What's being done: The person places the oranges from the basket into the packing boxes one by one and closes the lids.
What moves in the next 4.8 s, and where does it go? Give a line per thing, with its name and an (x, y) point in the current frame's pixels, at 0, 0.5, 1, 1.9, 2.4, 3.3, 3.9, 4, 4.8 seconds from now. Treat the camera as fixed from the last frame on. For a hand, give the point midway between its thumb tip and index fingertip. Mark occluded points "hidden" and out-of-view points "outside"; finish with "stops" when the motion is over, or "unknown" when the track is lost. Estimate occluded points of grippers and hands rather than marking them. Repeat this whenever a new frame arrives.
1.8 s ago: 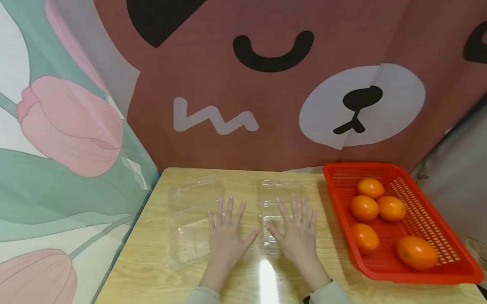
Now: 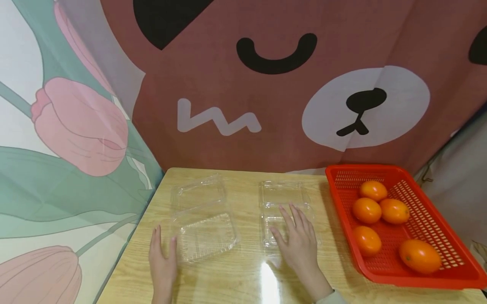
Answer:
left hand: (166, 232) (162, 236) (171, 238) (176, 243) stops
right hand: (278, 217) (280, 220) (283, 224) (311, 219) (342, 217) (361, 234) (362, 240) (362, 240) (378, 233)

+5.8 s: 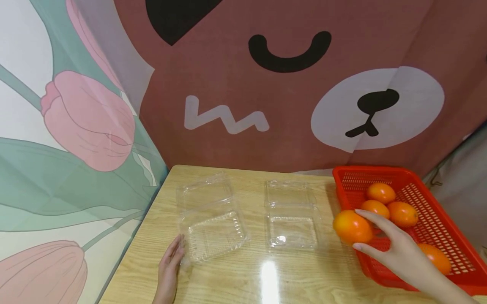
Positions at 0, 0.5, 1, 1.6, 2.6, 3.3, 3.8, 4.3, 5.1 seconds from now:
orange: (353, 227) (318, 224) (276, 223) (244, 225) (223, 222) stops
right hand: (358, 229) (323, 224) (278, 223) (244, 224) (221, 224) (219, 226) (220, 221) (226, 220) (256, 216)

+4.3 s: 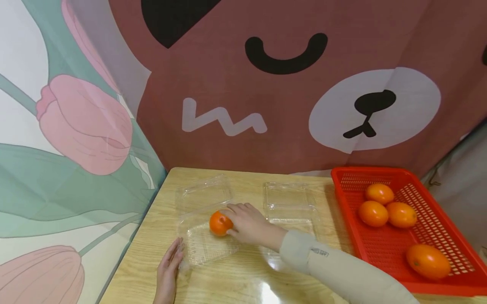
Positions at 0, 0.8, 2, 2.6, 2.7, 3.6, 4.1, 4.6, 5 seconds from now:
right hand: (225, 222) (254, 219) (330, 196) (365, 189) (366, 190) (375, 200) (375, 206) stops

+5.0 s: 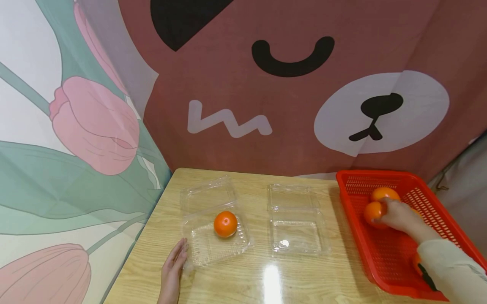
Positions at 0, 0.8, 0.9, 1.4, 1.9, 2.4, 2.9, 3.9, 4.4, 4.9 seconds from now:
orange: (376, 215) (374, 200) (372, 198) (354, 195) (330, 200) (302, 210) (275, 220) (238, 236) (233, 237) (230, 238)
right hand: (381, 211) (376, 198) (374, 196) (358, 193) (334, 197) (306, 207) (278, 218) (238, 236) (233, 237) (229, 237)

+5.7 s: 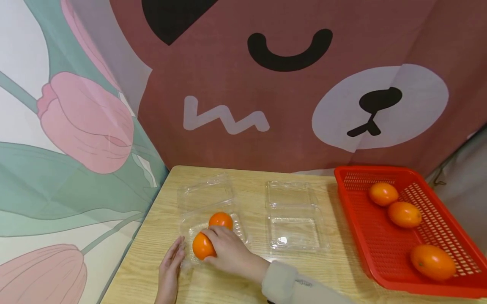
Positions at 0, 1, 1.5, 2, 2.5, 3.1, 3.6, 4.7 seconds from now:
right hand: (204, 247) (204, 242) (212, 234) (231, 223) (258, 207) (297, 188) (328, 173) (388, 175)

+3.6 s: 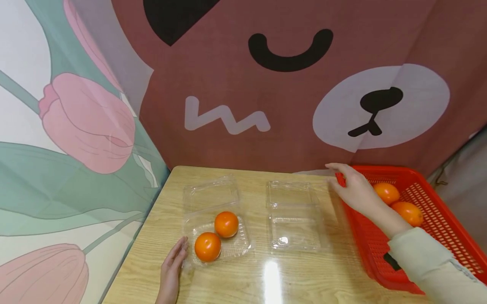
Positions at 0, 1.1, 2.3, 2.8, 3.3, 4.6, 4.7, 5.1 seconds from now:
orange: (407, 214) (407, 214) (407, 214) (405, 214) (403, 215) (401, 202) (400, 201) (392, 195)
right hand: (329, 173) (389, 174) unknown

